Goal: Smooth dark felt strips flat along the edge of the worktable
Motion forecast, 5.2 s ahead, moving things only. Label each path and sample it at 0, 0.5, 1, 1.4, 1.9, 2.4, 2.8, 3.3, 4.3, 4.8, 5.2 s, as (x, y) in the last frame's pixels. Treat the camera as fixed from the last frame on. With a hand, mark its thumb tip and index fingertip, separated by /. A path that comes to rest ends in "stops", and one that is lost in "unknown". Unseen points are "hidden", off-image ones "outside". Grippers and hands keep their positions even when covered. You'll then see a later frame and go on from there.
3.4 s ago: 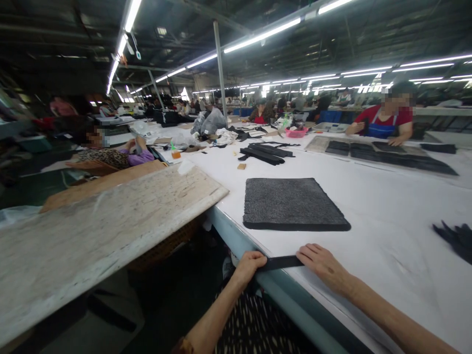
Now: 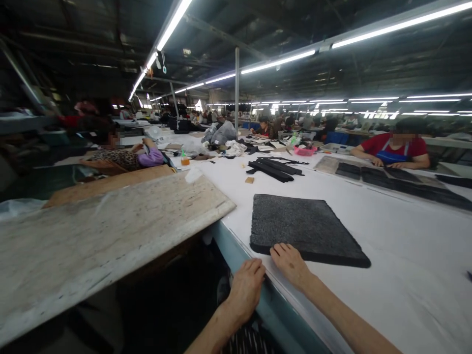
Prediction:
dark felt strip: (308, 257) (308, 257) (304, 256) (306, 255) (421, 265) (460, 262) (379, 309) (364, 307) (348, 297) stops
left hand: (259, 276)/(268, 272) (266, 277)/(273, 279) (267, 271)/(275, 262) (259, 266)/(266, 253) (250, 256)/(263, 246) (267, 258)/(278, 253) (292, 247)/(293, 265) (276, 270)/(284, 259) (268, 279)/(271, 279) (273, 281)/(277, 279) (260, 277)/(267, 273)
right hand: (279, 255)/(274, 257) (274, 253)/(272, 258) (272, 242)/(272, 251) (277, 240)/(273, 245) (464, 260)/outside (470, 268)/(470, 269) (313, 272)/(308, 277) (303, 275)/(296, 273) (293, 278)/(288, 280) (293, 279)/(286, 279) (294, 280)/(284, 275)

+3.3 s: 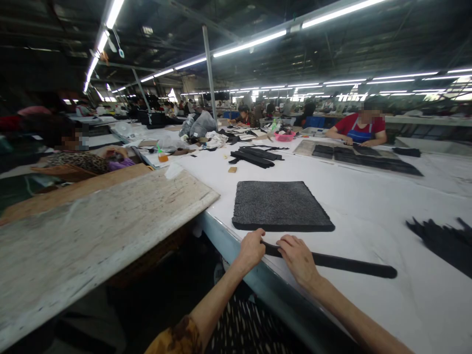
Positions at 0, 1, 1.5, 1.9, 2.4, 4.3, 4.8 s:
dark felt strip: (324, 261) (313, 256) (313, 255) (313, 257) (298, 255) (249, 274) (260, 267)
left hand: (259, 248)/(265, 237) (253, 257)/(255, 256) (256, 257)/(260, 256) (245, 257)/(251, 252) (247, 246)/(245, 257) (220, 277)/(218, 283) (260, 264)/(258, 270)
right hand: (282, 248)/(276, 247) (273, 252)/(270, 254) (274, 253)/(267, 254) (275, 253)/(266, 251) (263, 256)/(257, 254) (268, 261)/(265, 264) (268, 263)/(268, 265)

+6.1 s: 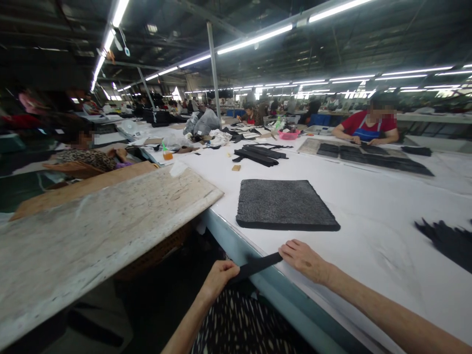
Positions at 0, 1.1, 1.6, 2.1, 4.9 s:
dark felt strip: (254, 266) (291, 241) hidden hidden hidden
dark felt strip: hidden hidden hidden (285, 225) (329, 251)
right hand: (288, 254)/(282, 255) (337, 232)/(346, 237) unknown

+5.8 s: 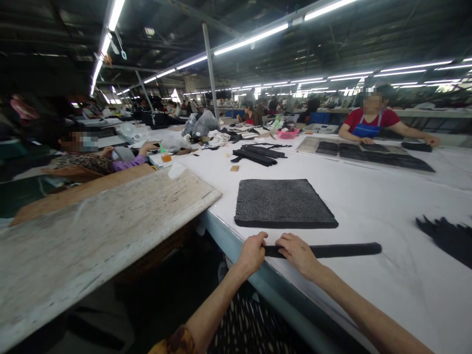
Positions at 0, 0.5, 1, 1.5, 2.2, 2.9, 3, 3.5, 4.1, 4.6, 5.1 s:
dark felt strip: (322, 251) (321, 253) (320, 252) (317, 253) (316, 255) (307, 252) (307, 255) (296, 257) (281, 260) (256, 267) (259, 266)
left hand: (259, 250)/(269, 239) (260, 247)/(263, 253) (261, 257)/(265, 255) (258, 261)/(263, 256) (245, 246)/(250, 253) (250, 251)/(249, 258) (248, 251)/(246, 259) (243, 254)/(241, 261) (236, 260)/(233, 267) (229, 271)/(224, 280) (259, 256)/(258, 269)
right hand: (283, 248)/(277, 250) (280, 247)/(276, 250) (282, 251)/(277, 252) (283, 252)/(270, 250) (281, 254)/(271, 252) (273, 254)/(269, 253) (279, 253)/(273, 252) (289, 257)/(280, 256) (296, 258)/(286, 258) (272, 261)/(268, 264) (270, 262)/(267, 263)

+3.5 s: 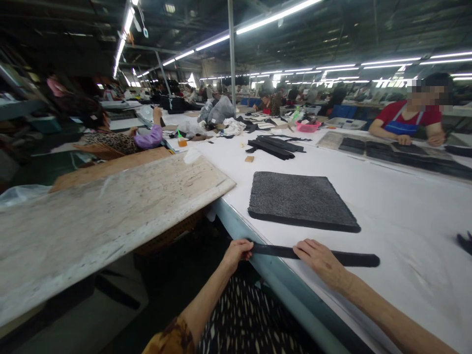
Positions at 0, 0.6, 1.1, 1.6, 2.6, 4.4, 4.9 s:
dark felt strip: (310, 255) (293, 256) (265, 258) (270, 258) (257, 263) hidden hidden
left hand: (254, 245)/(251, 251) (246, 249)/(242, 255) (237, 258)/(231, 266) (271, 249)/(269, 261) (248, 260)/(243, 269) (261, 237)/(262, 240) (260, 252)/(266, 252)
right hand: (303, 254)/(293, 252) (310, 256)/(299, 254) (284, 255)/(278, 257) (281, 256)/(279, 257) (285, 257)/(280, 258) unknown

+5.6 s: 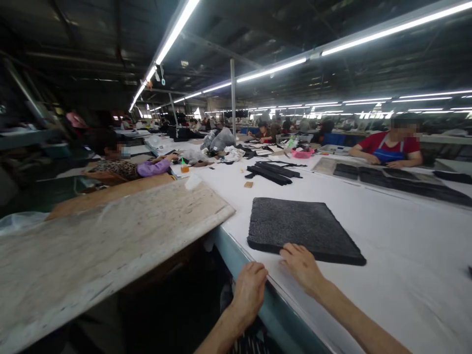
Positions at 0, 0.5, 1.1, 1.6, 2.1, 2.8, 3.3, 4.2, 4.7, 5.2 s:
dark felt strip: (308, 256) (308, 256) (304, 251) (398, 249) (385, 266) (360, 297) (356, 297) (353, 295) (353, 295) (359, 301)
left hand: (262, 276)/(271, 280) (266, 273)/(273, 275) (258, 256)/(265, 249) (254, 255)/(264, 246) (257, 256)/(266, 248) (289, 257)/(288, 267) (275, 279)/(285, 270) (273, 284)/(277, 285) (274, 287)/(280, 284) (263, 283)/(276, 284)
right hand: (286, 256)/(286, 260) (274, 247)/(271, 252) (270, 243)/(267, 247) (371, 232)/(382, 245) unknown

